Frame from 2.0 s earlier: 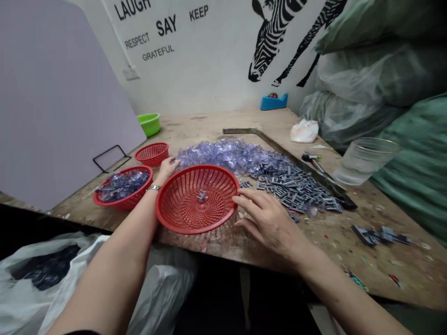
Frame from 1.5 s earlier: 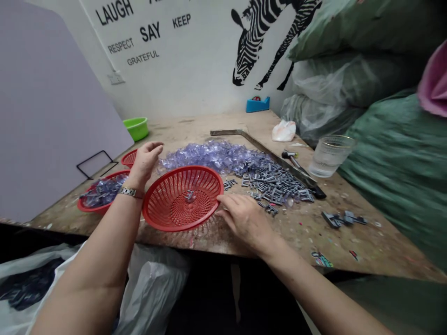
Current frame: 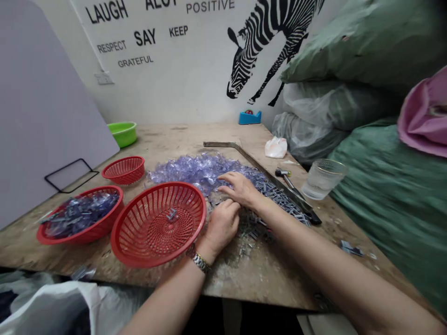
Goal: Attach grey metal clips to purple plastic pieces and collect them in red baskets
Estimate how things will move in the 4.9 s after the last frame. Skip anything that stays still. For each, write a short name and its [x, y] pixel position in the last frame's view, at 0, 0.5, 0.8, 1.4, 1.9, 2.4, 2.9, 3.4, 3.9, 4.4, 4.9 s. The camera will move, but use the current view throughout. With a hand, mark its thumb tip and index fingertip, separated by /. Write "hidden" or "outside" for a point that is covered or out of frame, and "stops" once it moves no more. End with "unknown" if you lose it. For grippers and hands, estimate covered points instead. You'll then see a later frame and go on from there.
handful of purple plastic pieces: hidden [204, 177] [208, 180] [230, 191] [241, 190] [241, 190] [241, 190] [241, 190] [241, 190] hidden hidden
grey metal clip: hidden hidden hidden hidden hidden hidden hidden [256, 213] [261, 220] [265, 202] [251, 188]
left hand: [235, 213]/[243, 213] [235, 218]/[241, 215] [234, 218]/[242, 216] [240, 212]/[250, 211] [238, 210]/[247, 207] [239, 210]/[247, 208] [236, 203]/[238, 195] [258, 214]/[253, 220] [260, 213]/[255, 219] [239, 202]/[239, 202] [239, 196]/[240, 196]
right hand: [218, 188]/[216, 180] [192, 187]/[190, 178] [198, 189]/[199, 184] [221, 200]/[220, 196] [231, 173]/[230, 174] [222, 165]/[221, 164] [240, 178]/[241, 179] [260, 219]/[256, 215] [269, 227]/[260, 229] [270, 202]/[269, 208] [256, 191]/[256, 196]

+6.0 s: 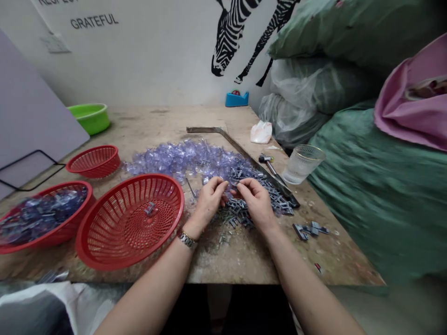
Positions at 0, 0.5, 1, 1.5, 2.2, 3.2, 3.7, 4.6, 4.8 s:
left hand: [229, 183]/[225, 188] [233, 186]/[229, 190] [229, 185]/[225, 192] [231, 185]/[228, 189] [230, 187]/[226, 191] [232, 191]/[231, 200] [227, 186]/[228, 189] [231, 190]/[230, 196] [231, 190]/[231, 195]
right hand: [236, 184]/[239, 186] [236, 185]/[239, 187] [238, 184]/[241, 186] [235, 185]/[238, 186] [236, 187]/[238, 188] [237, 189]/[236, 195] [229, 192]/[236, 179] [232, 190]/[231, 187] [233, 191]/[232, 189]

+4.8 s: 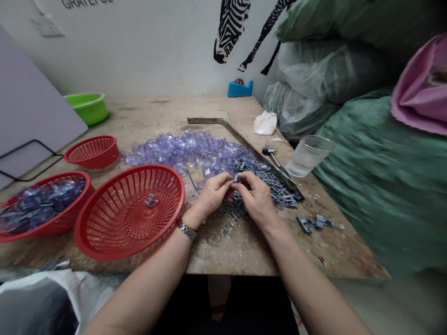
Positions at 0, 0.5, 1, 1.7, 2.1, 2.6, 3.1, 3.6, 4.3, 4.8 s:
grey metal clip: [237, 179] [236, 177] [238, 175] [208, 167] [156, 192] stops
translucent purple plastic piece: [236, 180] [235, 178] [237, 175] [202, 166] [156, 189] stops
right hand: [235, 183]/[234, 180] [237, 183]/[238, 186] [238, 181]/[242, 175] [206, 177]/[202, 169] [211, 178]/[204, 174] [238, 186]/[230, 183] [242, 180]/[243, 179] [241, 177]/[244, 175] [238, 180]/[242, 182] [233, 183]/[236, 181]

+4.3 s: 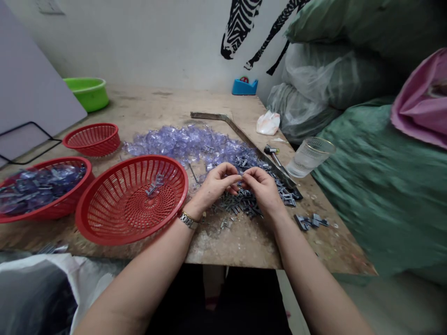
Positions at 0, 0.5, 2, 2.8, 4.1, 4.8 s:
left hand: [243, 178]/[237, 175] [239, 175]/[235, 175] [236, 177]/[234, 176] [233, 173]/[231, 175] [241, 177]/[234, 179] [240, 173]/[233, 176]
right hand: [241, 175]/[244, 178] [237, 178]/[239, 176] [240, 177]/[239, 178] [232, 182]/[236, 176] [239, 179]/[243, 183] [238, 177]/[241, 178]

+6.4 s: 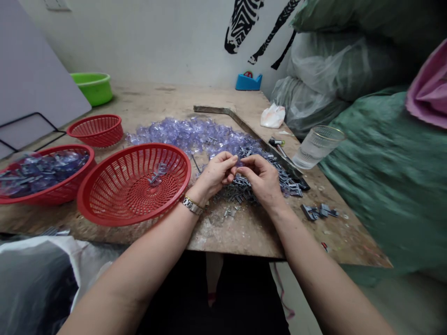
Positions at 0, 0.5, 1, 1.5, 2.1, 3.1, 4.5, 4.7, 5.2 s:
left hand: [241, 155]/[233, 162] [243, 158]/[234, 164] [242, 160]/[236, 166] [241, 160]/[236, 166] [245, 161]/[237, 166] [248, 167]/[238, 164] [240, 172]/[237, 171] [240, 173]/[237, 171] [247, 172]/[241, 168]

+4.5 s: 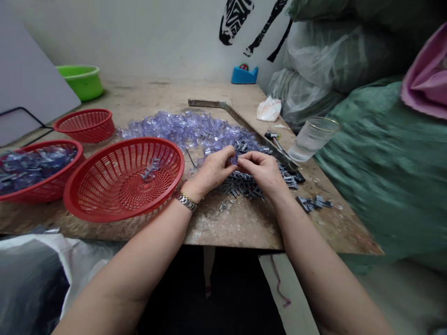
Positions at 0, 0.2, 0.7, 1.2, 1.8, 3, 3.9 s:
translucent purple plastic piece: [235, 159] [235, 160] [238, 158] [238, 159] [245, 153] [241, 157] [236, 155]
left hand: [235, 165]/[232, 164] [236, 166]/[232, 164] [243, 165]/[236, 161] [233, 162]/[234, 162] [230, 158]/[228, 156] [244, 154]/[237, 159] [235, 154]/[226, 149]
right hand: [237, 161]/[238, 164] [238, 161]/[238, 164] [239, 160]/[243, 162] [237, 158]/[242, 162] [247, 150]/[254, 154] [243, 155]/[242, 153] [244, 168]/[241, 165]

